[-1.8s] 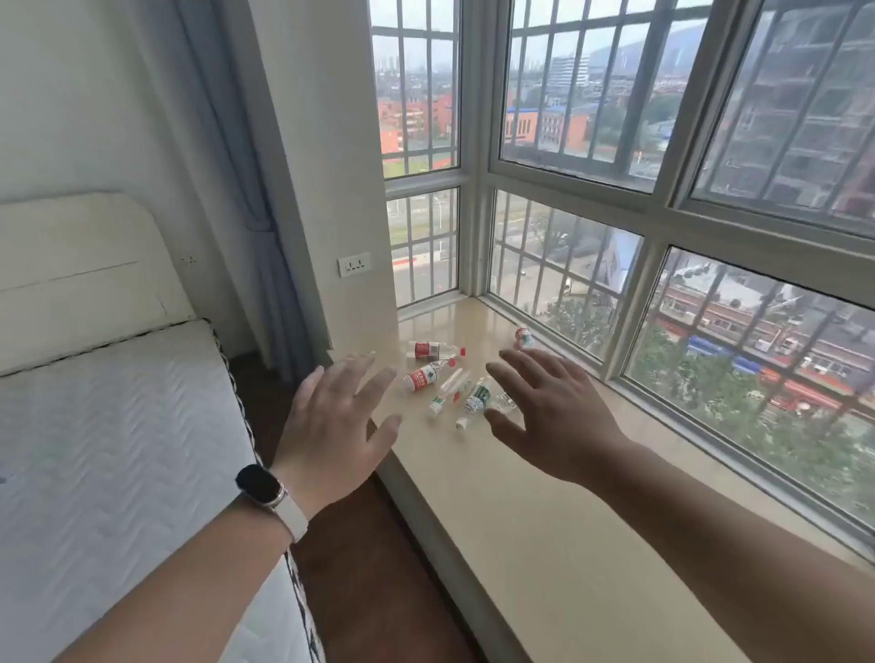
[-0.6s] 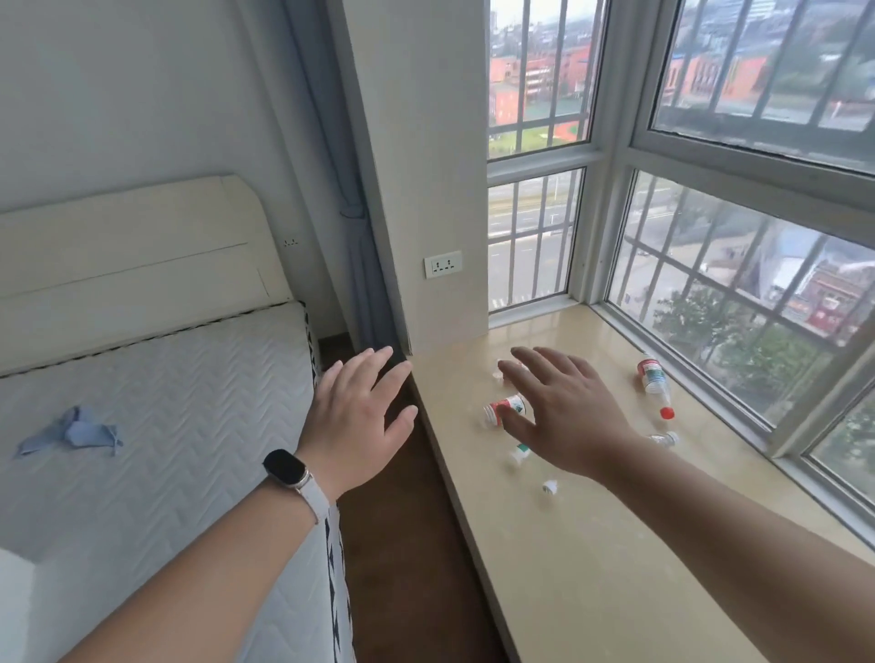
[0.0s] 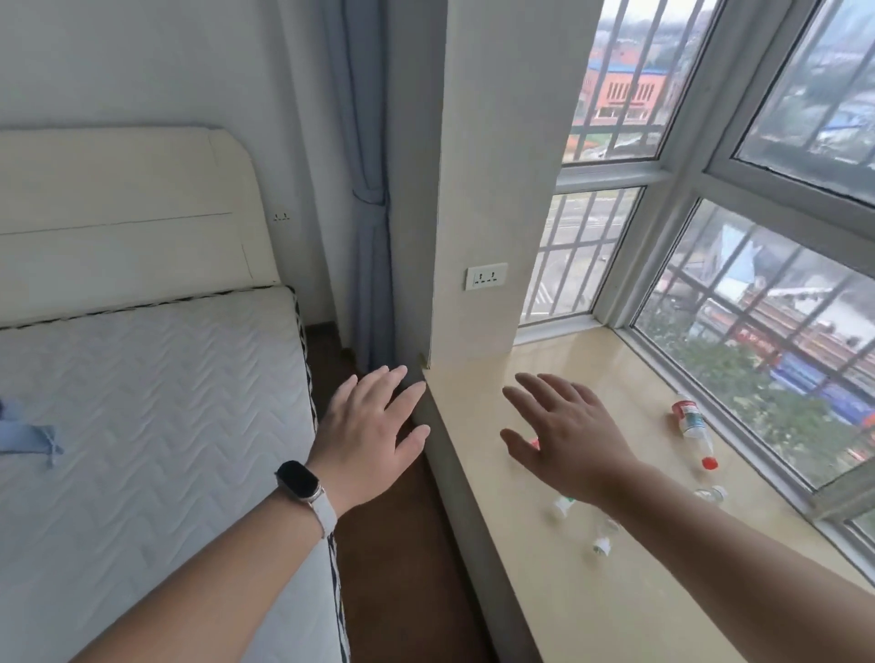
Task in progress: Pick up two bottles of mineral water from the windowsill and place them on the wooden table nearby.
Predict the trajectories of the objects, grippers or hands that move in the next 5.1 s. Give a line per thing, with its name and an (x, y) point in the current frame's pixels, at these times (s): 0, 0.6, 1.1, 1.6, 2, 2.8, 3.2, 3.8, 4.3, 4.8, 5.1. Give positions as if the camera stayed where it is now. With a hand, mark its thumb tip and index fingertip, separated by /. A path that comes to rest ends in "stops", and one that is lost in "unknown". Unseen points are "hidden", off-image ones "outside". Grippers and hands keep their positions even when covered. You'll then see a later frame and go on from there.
red-capped water bottle with red label: (554, 405) (554, 405) (554, 405) (554, 405) (554, 405) (567, 403) (564, 410) (561, 399) (585, 353) (616, 353) (634, 401)
red-capped water bottle with red label: (535, 443) (535, 443) (535, 443) (535, 443) (535, 443) (551, 448) (544, 456) (559, 453) (576, 413) (588, 440) (608, 497)
left hand: (419, 427)/(412, 393) (482, 344)/(477, 327) (568, 329)/(570, 313) (591, 340)/(599, 334) (572, 339)/(581, 342) (555, 399)/(564, 397) (553, 407)/(564, 401) (554, 398)/(561, 393) (567, 359)/(582, 351) (586, 353)/(613, 354) (600, 397)/(633, 404)
right hand: (507, 431)/(513, 399) (540, 365)/(546, 347) (617, 358)/(623, 351) (637, 371)/(651, 379) (593, 362)/(607, 376) (550, 423)/(565, 434) (545, 430)/(562, 441) (558, 422)/(578, 440) (565, 386)/(588, 388) (572, 395)/(606, 424) (592, 447)/(627, 480)

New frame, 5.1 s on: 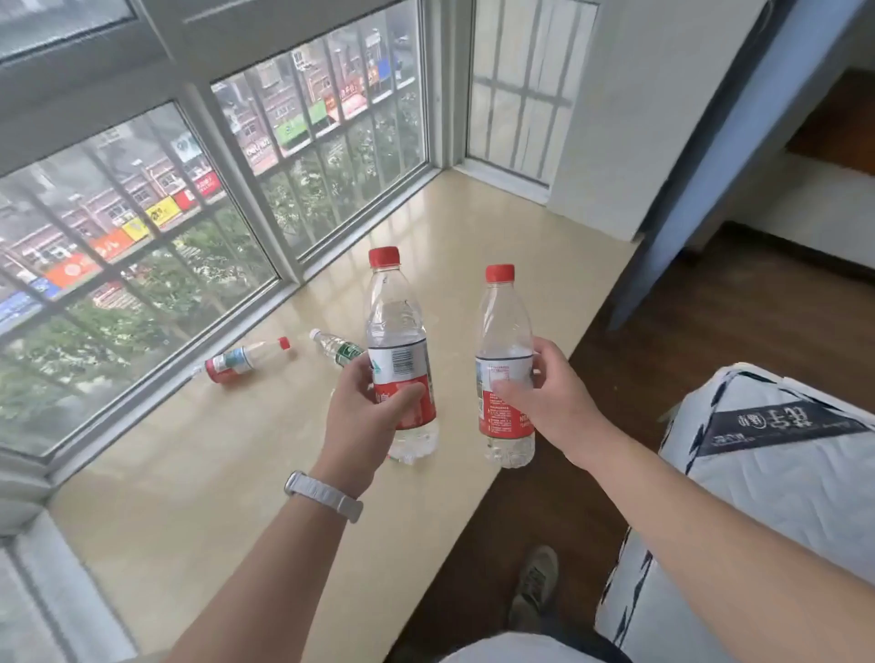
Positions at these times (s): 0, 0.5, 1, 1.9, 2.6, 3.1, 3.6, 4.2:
red-capped water bottle with red label: (399, 357) (610, 255) (770, 230) (816, 128) outside outside outside outside
red-capped water bottle with red label: (505, 368) (704, 294) (870, 290) outside outside outside outside outside
left hand: (420, 391)/(398, 359) (637, 291)/(601, 261) (791, 261)/(759, 233) (823, 143)/(812, 123) outside outside outside outside
right hand: (494, 382)/(510, 343) (706, 299)/(723, 271) (873, 291)/outside outside outside outside outside outside

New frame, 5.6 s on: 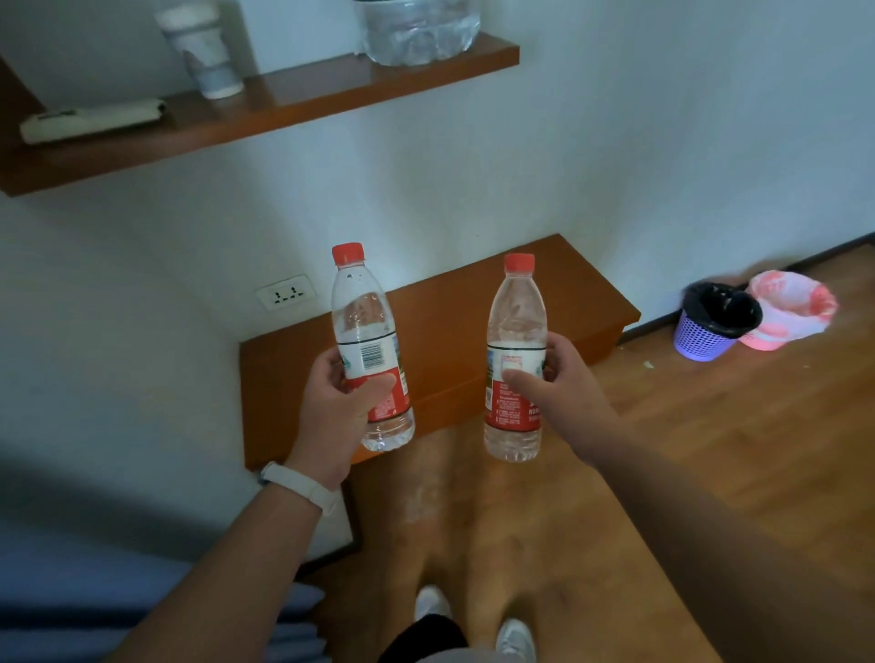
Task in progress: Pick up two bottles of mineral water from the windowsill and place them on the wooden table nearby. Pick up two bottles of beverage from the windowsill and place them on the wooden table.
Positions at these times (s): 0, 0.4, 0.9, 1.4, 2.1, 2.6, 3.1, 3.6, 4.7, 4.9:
red-capped water bottle with red label: (369, 350) (337, 315) (333, 285) (345, 278) stops
red-capped water bottle with red label: (515, 360) (474, 308) (416, 265) (409, 264) (396, 261) (392, 269) (388, 271) stops
left hand: (390, 375)/(360, 343) (354, 331)/(331, 309) (348, 298)/(330, 278) (358, 287)/(344, 275) (367, 281)/(345, 269) (365, 283)/(341, 270) (363, 277)/(337, 267) (339, 277)/(322, 256) (365, 244)/(343, 237) (372, 251)/(345, 244)
right hand: (503, 367)/(524, 334) (457, 310)/(473, 285) (396, 263)/(409, 245) (395, 262)/(402, 246) (385, 265)/(396, 243) (380, 274)/(391, 250) (379, 277)/(388, 253) (390, 250)/(397, 231) (410, 227)/(403, 220) (413, 235)/(401, 229)

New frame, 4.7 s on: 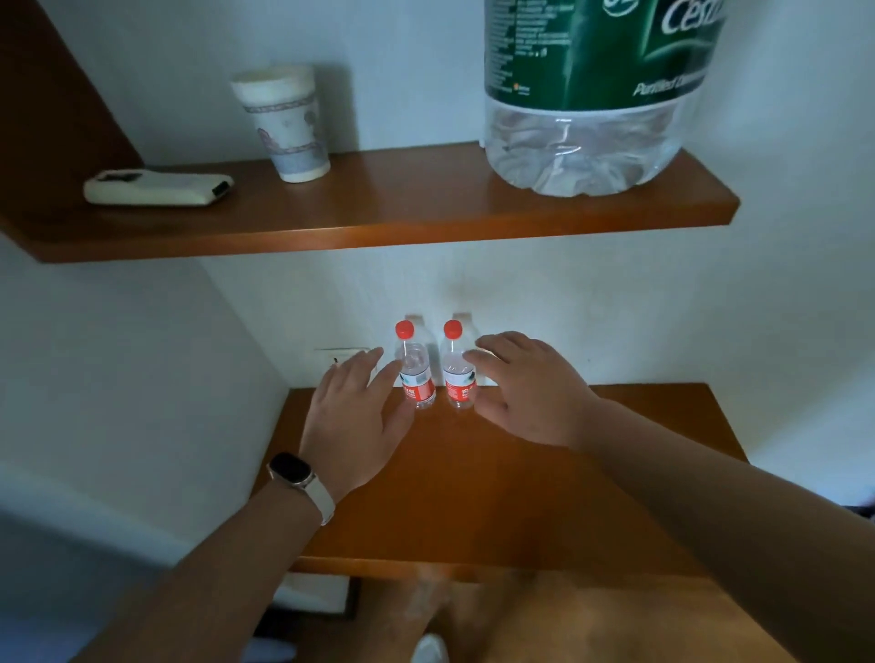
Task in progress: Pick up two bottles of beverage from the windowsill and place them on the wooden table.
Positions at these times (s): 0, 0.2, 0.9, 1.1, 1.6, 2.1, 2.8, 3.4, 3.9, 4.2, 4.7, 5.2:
left hand: (409, 398)/(392, 368) (407, 425)/(385, 389) outside outside unknown
right hand: (476, 394)/(476, 367) (472, 415)/(466, 387) (150, 642)/(134, 575) outside unknown

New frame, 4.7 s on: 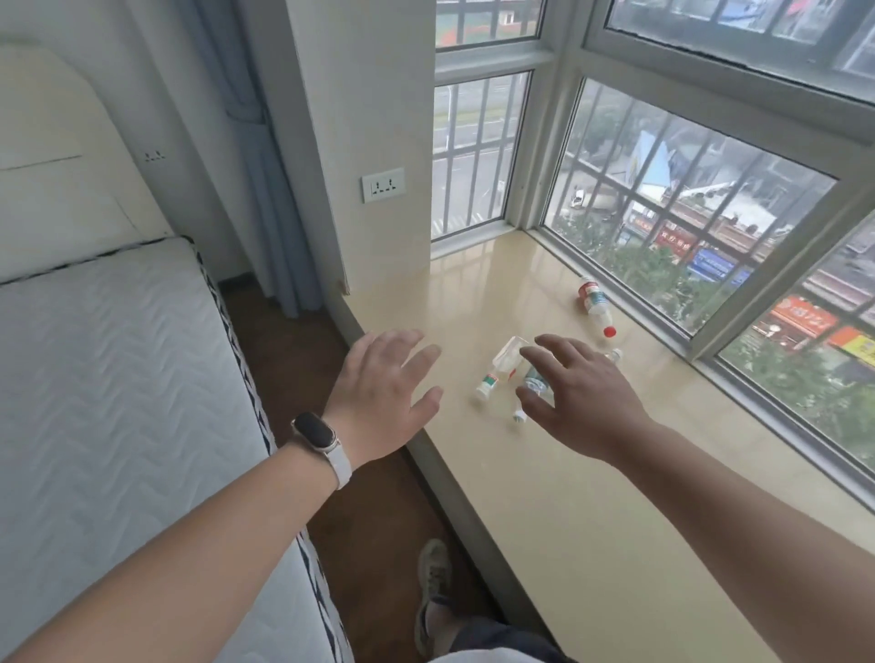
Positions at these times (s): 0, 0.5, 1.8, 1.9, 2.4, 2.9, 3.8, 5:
square tea bottle with green neck band: (502, 366) (502, 366) (502, 366) (502, 366) (502, 366) (507, 375) (525, 331) (658, 431)
white-capped bottle with green label: (532, 390) (532, 390) (532, 390) (532, 390) (532, 390) (540, 379) (574, 366) (671, 600)
left hand: (432, 389)/(426, 357) (427, 281)/(423, 263) (496, 266)/(509, 266) (496, 273)/(508, 273) (500, 336)/(514, 340) (492, 364)/(522, 367) (502, 331)/(525, 318) (613, 432)/(657, 415)
right hand: (524, 391)/(528, 359) (494, 290)/(500, 278) (533, 303)/(555, 305) (530, 314)/(551, 314) (528, 364)/(549, 368) (525, 379)/(555, 387) (549, 367)/(585, 379) (601, 551)/(653, 618)

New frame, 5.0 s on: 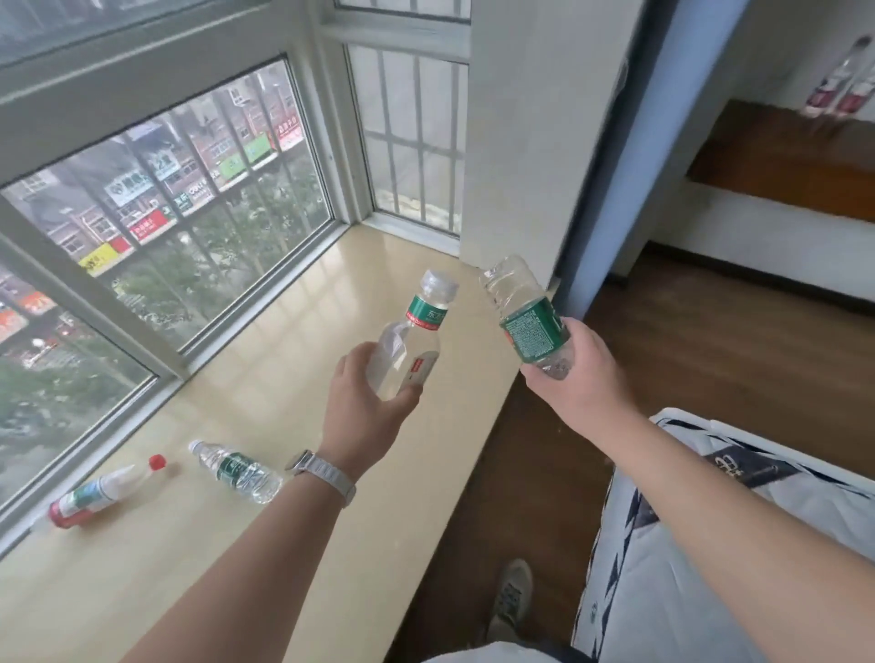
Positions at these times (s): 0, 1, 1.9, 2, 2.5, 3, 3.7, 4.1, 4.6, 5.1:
square tea bottle with green neck band: (409, 343) (724, 216) (747, 118) (751, 112) (810, 101) (870, 74) outside outside outside outside
white-capped bottle with green label: (529, 321) (851, 269) (827, 151) (835, 141) outside outside outside outside outside outside
left hand: (418, 379)/(384, 349) (729, 243)/(706, 217) (739, 137)/(732, 113) (744, 132)/(738, 107) (802, 121)/(801, 92) (867, 89)/(860, 66) outside outside outside outside
right hand: (525, 365)/(546, 329) (826, 305)/outside (804, 172)/(848, 163) (810, 162)/(852, 153) (859, 144)/outside outside outside outside outside outside

